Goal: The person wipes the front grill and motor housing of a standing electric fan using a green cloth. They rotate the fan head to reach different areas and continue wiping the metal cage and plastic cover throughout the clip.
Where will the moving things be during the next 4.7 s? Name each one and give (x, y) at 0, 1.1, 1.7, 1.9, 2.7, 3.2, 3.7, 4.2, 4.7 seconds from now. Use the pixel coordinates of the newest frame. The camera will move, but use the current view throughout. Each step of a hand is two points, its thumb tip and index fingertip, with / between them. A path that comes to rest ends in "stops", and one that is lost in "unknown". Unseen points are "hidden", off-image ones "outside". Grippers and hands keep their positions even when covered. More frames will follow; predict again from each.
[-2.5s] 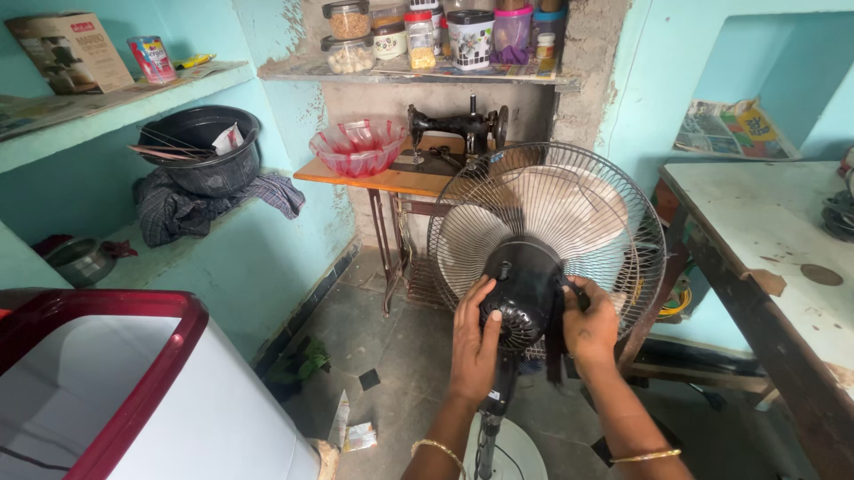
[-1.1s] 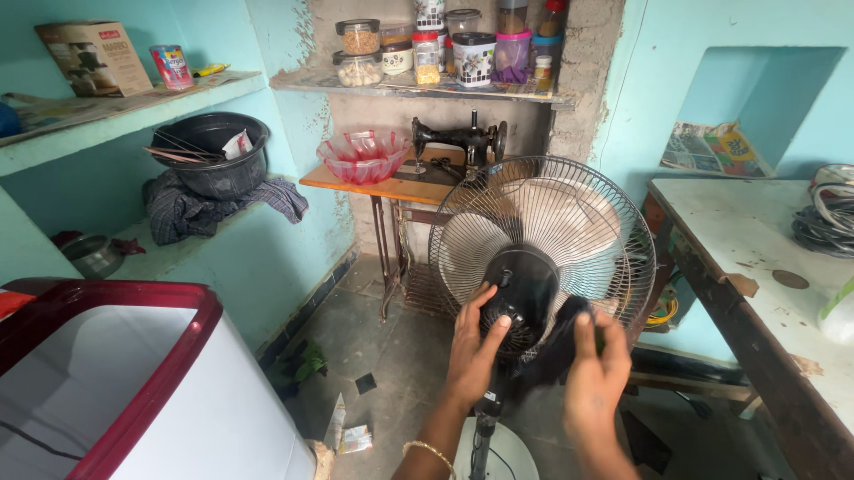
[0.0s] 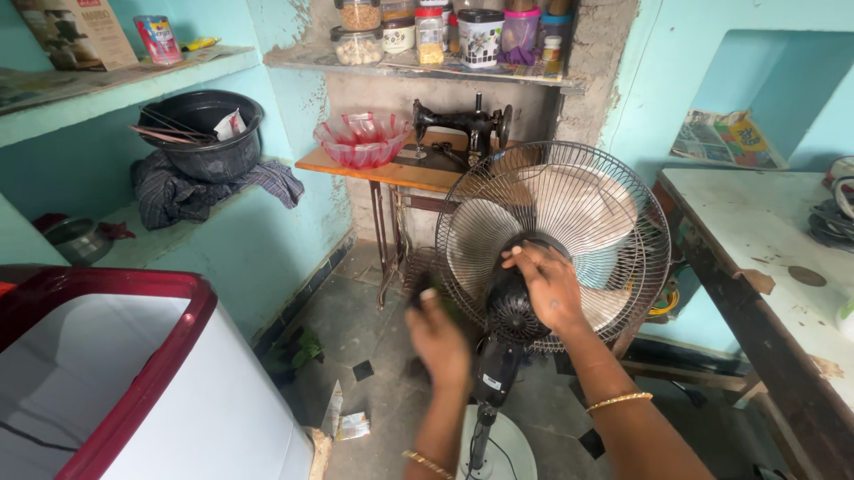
green and black cloth: (435, 301) (515, 291) (502, 284) (519, 296) (508, 315) (511, 303) (510, 314) (517, 293) (513, 343)
left hand: (427, 289)/(426, 290) (528, 319)/(514, 292) (523, 275)/(517, 260) (508, 258)/(506, 251) (537, 341)/(526, 312) (494, 283)/(497, 278) (550, 343)/(540, 322) (562, 319)/(514, 277) (558, 369)/(538, 354)
right hand: (516, 249)/(509, 266) (526, 247)/(513, 253) (529, 248)/(516, 242) (527, 248)/(518, 240) (528, 246)/(518, 247) (530, 248)/(519, 247) (528, 249)/(518, 244) (528, 244)/(515, 241) (532, 240)/(516, 242)

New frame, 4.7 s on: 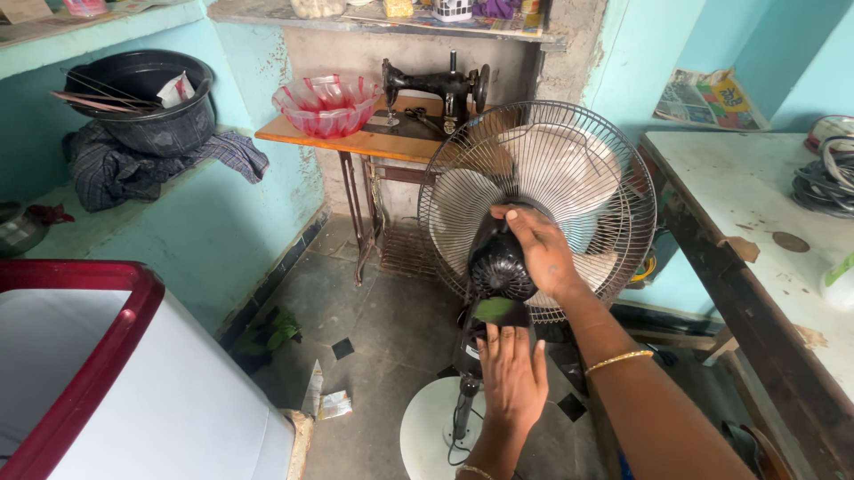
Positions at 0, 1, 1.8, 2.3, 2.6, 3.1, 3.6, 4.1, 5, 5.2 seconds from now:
green and black cloth: (494, 320) (494, 306) (507, 270) (502, 264) (505, 261) (509, 270) (504, 302) (504, 253) stops
left hand: (540, 345)/(520, 329) (538, 336)/(519, 322) (510, 253)/(498, 240) (518, 254)/(492, 240) (545, 284)/(504, 247) (503, 240)/(489, 242) (536, 329)/(533, 308) (536, 269)/(496, 232) (510, 223)/(496, 217) (509, 225)/(498, 224)
right hand: (513, 210)/(495, 213) (517, 210)/(497, 216) (512, 212)/(490, 218) (519, 214)/(498, 220) (524, 215)/(501, 219) (523, 213)/(500, 219) (522, 210)/(498, 219) (532, 196)/(503, 193) (526, 208)/(509, 194) (522, 211)/(505, 198)

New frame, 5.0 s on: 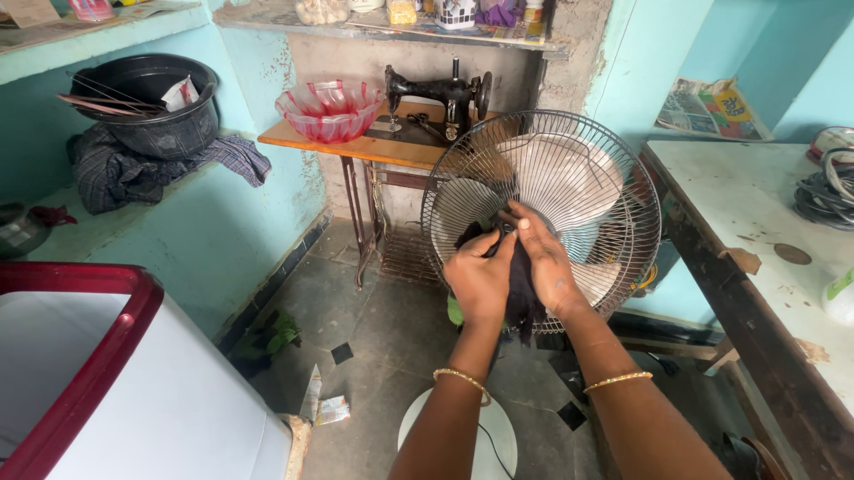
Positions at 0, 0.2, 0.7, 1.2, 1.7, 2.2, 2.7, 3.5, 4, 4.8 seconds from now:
standing electric fan: (524, 241) (526, 239) (529, 240) (528, 238) (526, 247) (524, 239) (519, 236) (515, 235) (511, 234) (508, 231)
green and black cloth: (504, 273) (504, 268) (488, 252) (490, 253) (500, 280) (458, 279) (469, 264) (468, 350) (472, 342) (460, 342)
left hand: (511, 232)/(497, 226) (509, 235)/(499, 233) (521, 237)/(519, 219) (523, 251)/(519, 225) (519, 310)/(521, 279) (480, 268)/(476, 244) (459, 263)/(471, 245) (510, 340)/(492, 318) (509, 373)/(483, 342) (476, 378)/(461, 354)
right hand: (526, 217)/(510, 203) (522, 220)/(506, 207) (530, 222)/(515, 204) (536, 219)/(522, 199) (544, 209)/(515, 206) (539, 214)/(502, 222) (541, 217)/(512, 220) (533, 215)/(504, 220) stops

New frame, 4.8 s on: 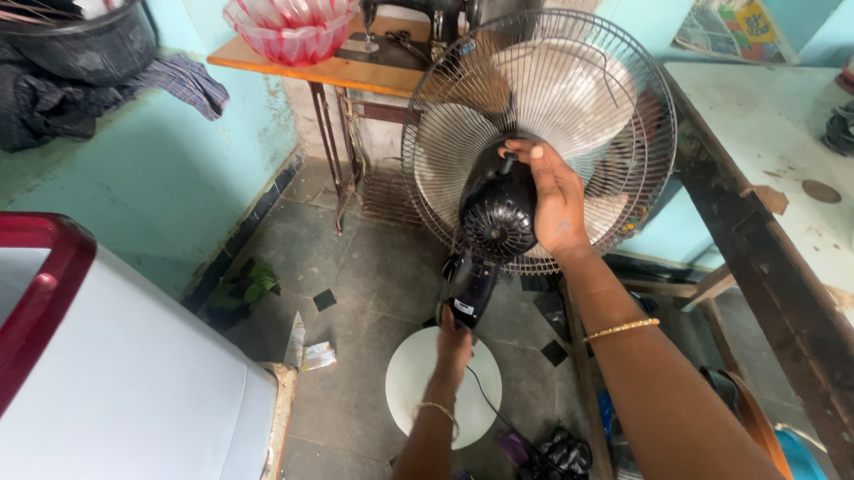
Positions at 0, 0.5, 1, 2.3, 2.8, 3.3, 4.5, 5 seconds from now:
standing electric fan: (515, 169) (514, 171) (519, 173) (547, 179) (548, 176) (551, 173) (541, 186) (532, 185)
green and black cloth: (450, 293) (443, 266) (437, 330) (487, 302) (479, 307) (489, 297) (570, 165) (545, 97)
left hand: (467, 330)/(451, 305) (473, 286)/(464, 238) (460, 344)/(454, 318) (560, 195)/(519, 151) (559, 192)/(518, 152) (560, 191)/(518, 136) (557, 238)/(496, 172) (554, 247)/(499, 184)
right hand: (541, 147)/(510, 149) (541, 149)/(511, 149) (540, 152)/(512, 152) (499, 297)/(493, 283) (494, 291)/(497, 279) (478, 301)/(504, 285) (591, 207)/(569, 162) (562, 134)/(531, 80)

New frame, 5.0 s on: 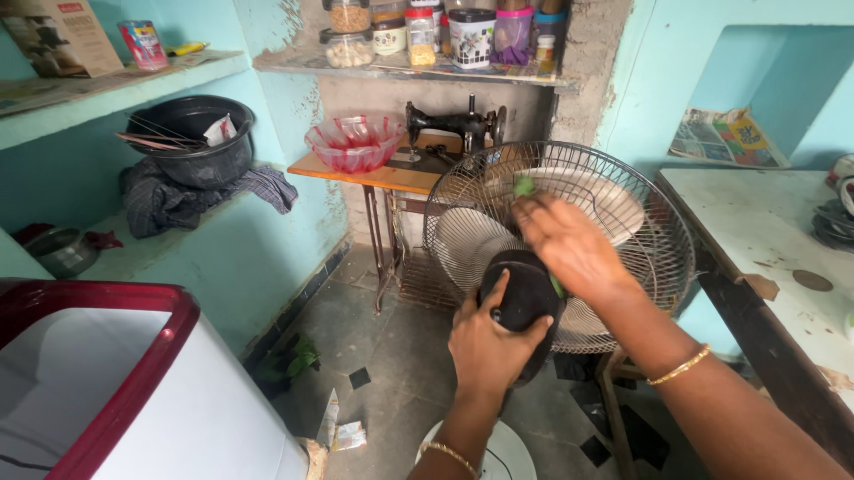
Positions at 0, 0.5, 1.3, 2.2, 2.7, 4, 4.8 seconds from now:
green and black cloth: (532, 211) (527, 242) (566, 250) (571, 291) (568, 291) (592, 294) (609, 309)
right hand: (548, 236)/(521, 200) (541, 239)/(525, 194) (579, 257)/(564, 219) (569, 283)/(568, 260) (575, 290)/(572, 269) (598, 298)/(594, 277) (635, 273)/(645, 266)

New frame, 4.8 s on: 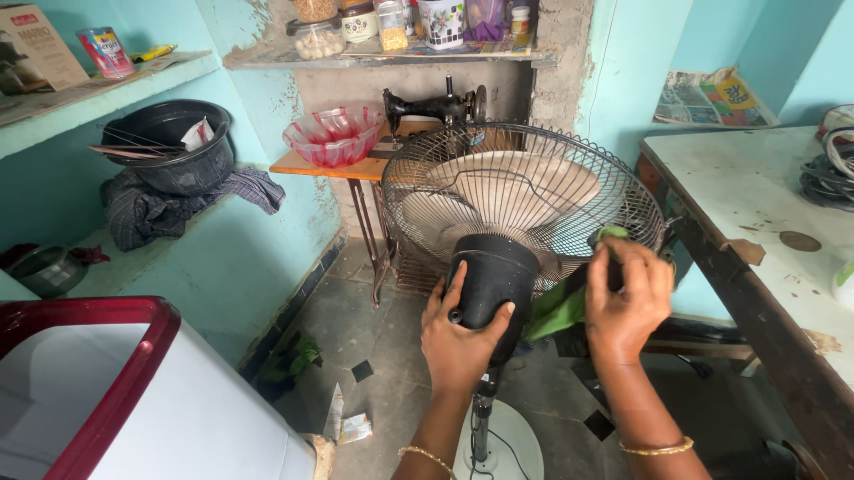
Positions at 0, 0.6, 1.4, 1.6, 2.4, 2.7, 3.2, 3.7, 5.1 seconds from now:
green and black cloth: (576, 287) (588, 293) (602, 293) (609, 316) (591, 281) (611, 335) (599, 296) (650, 260) (590, 265)
right hand: (600, 248)/(609, 240) (604, 246)/(616, 233) (611, 259)/(624, 256) (619, 278)/(632, 274) (604, 260)/(608, 246) (634, 301)/(641, 292) (621, 256)/(635, 246) (671, 243)/(674, 235) (584, 265)/(593, 254)

